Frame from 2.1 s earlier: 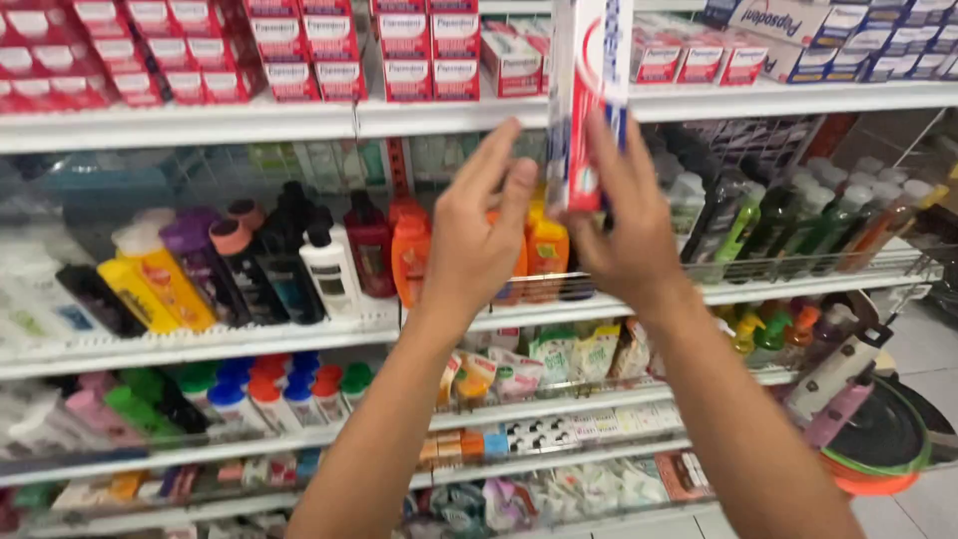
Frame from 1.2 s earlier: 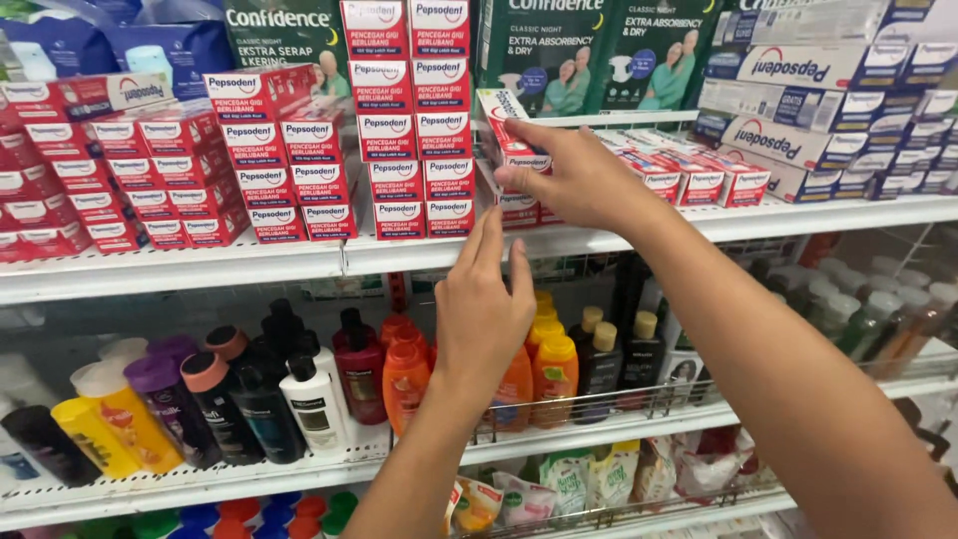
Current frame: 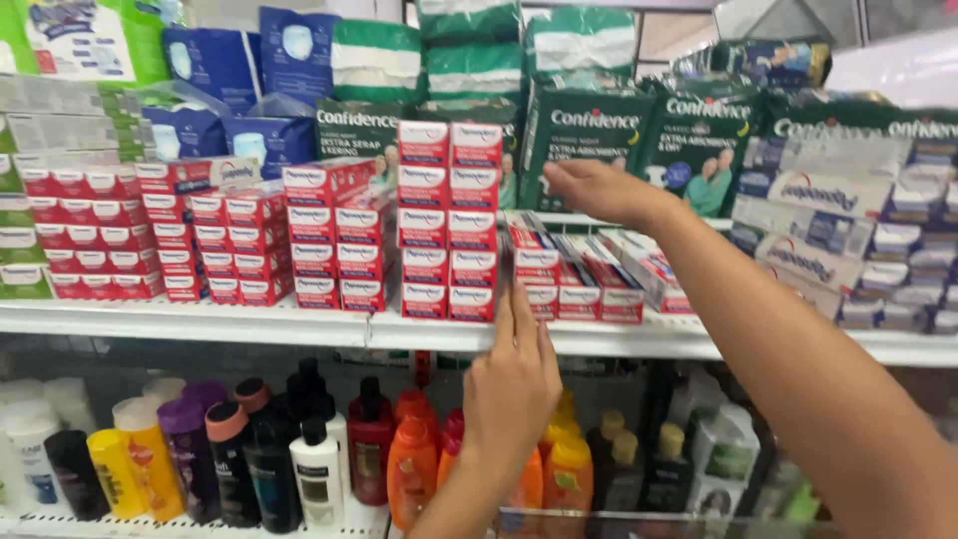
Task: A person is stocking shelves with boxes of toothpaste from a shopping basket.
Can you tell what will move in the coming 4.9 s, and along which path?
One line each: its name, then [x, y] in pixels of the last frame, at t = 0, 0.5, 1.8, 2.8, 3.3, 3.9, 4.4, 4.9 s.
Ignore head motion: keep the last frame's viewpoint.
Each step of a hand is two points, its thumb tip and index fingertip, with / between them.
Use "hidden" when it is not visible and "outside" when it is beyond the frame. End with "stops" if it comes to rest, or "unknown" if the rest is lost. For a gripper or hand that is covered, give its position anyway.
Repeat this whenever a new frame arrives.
left hand: [548, 334]/[524, 285] [548, 334]/[516, 288] [566, 338]/[520, 292] [537, 394]/[500, 349] outside outside outside outside
right hand: [545, 164]/[549, 187] [505, 212]/[505, 218] [511, 204]/[512, 225] [541, 135]/[540, 132] outside/[455, 534] outside outside outside

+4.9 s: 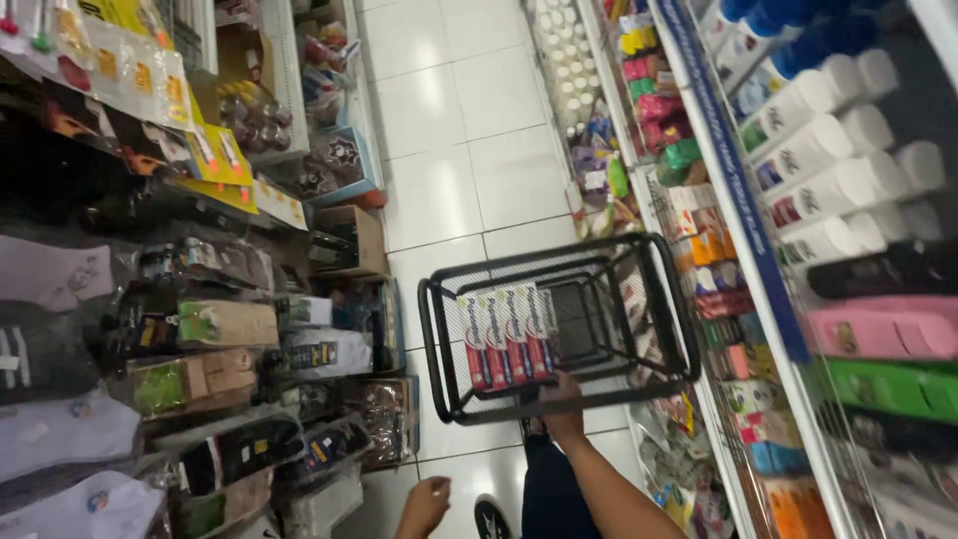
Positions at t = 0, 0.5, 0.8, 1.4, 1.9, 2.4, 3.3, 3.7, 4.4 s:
red and white Pepsodent toothpaste box: [536, 332] [536, 332] [537, 326] [543, 341] [543, 427] outside hidden hidden hidden
left hand: [448, 483]/[451, 482] [466, 471]/[470, 469] [462, 479]/[467, 482] [487, 460]/[491, 461] [521, 466]/[514, 454] outside unknown
right hand: [544, 390]/[550, 370] [532, 368]/[556, 352] [530, 366]/[554, 357] [545, 389]/[543, 368] [541, 453]/[540, 443] outside/[564, 536] unknown

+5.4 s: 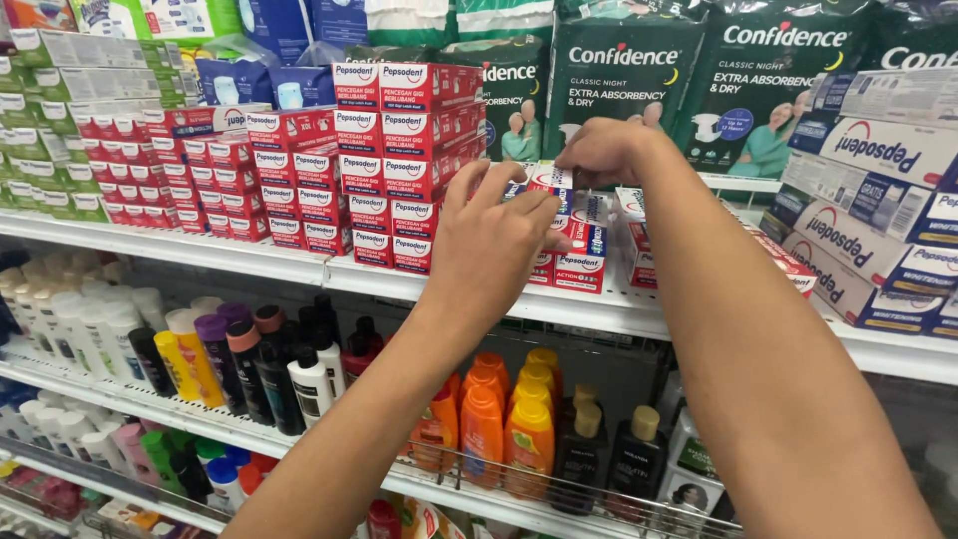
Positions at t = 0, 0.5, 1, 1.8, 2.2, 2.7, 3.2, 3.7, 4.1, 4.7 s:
red and white Pepsodent toothpaste box: [572, 207] [572, 204] [545, 207] [543, 206] [547, 208] [548, 205] [540, 208] [556, 206] [541, 207] [490, 218]
left hand: [575, 240]/[558, 202] [573, 236]/[558, 201] [550, 262]/[546, 203] [551, 269]/[552, 215] [552, 270]/[555, 218] [553, 266]/[556, 220] [549, 282]/[545, 213] [569, 313]/[565, 253] [556, 335]/[543, 269] [454, 276]/[448, 222]
right hand: [556, 164]/[556, 167] [549, 159]/[558, 161] [544, 163]/[552, 165] [549, 167]/[559, 168] [549, 167]/[558, 170] [553, 167]/[562, 168] [550, 163]/[557, 166] [558, 168]/[564, 179] [548, 165]/[558, 184] [464, 145]/[488, 154]

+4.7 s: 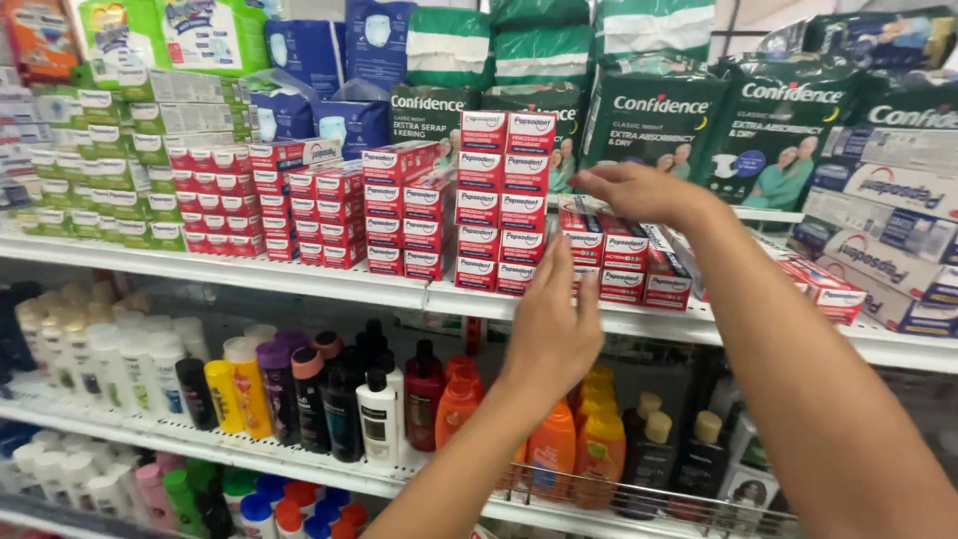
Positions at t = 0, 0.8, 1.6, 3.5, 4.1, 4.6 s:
red and white Pepsodent toothpaste box: [621, 237] [639, 235] [649, 230] hidden hidden hidden
left hand: [595, 284]/[573, 240] [618, 223]/[588, 211] [607, 229]/[602, 227] unknown
right hand: [568, 178]/[573, 185] [616, 214]/[595, 205] [637, 225]/[602, 209] outside outside outside

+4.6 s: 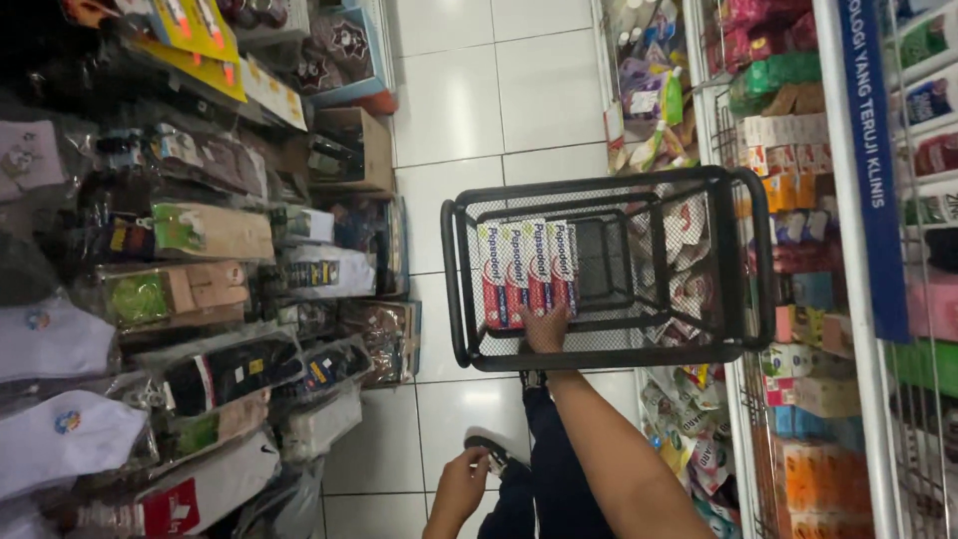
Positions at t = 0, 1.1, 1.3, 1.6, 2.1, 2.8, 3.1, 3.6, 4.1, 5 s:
red and white Pepsodent toothpaste box: [539, 271] [644, 505] outside outside outside hidden hidden hidden hidden hidden
left hand: [486, 457]/[489, 452] [516, 477]/[519, 469] outside outside outside unknown
right hand: [519, 310]/[556, 278] [609, 535]/[615, 526] outside outside outside unknown

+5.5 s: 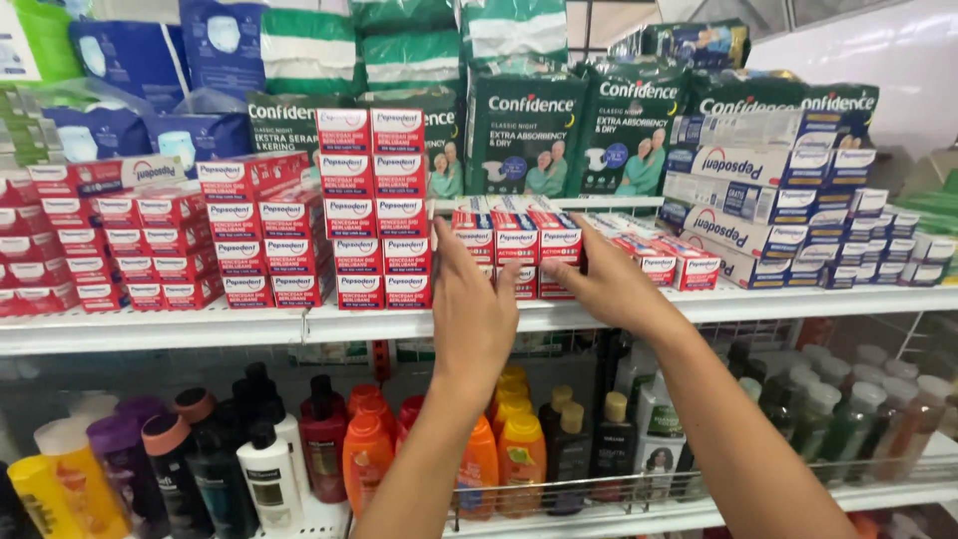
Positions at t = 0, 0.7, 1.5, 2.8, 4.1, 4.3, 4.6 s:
left hand: [518, 253]/[436, 211] [511, 259]/[451, 229] [524, 274]/[453, 229] unknown
right hand: [543, 260]/[568, 211] [546, 265]/[568, 213] [545, 268]/[582, 203] outside outside outside outside

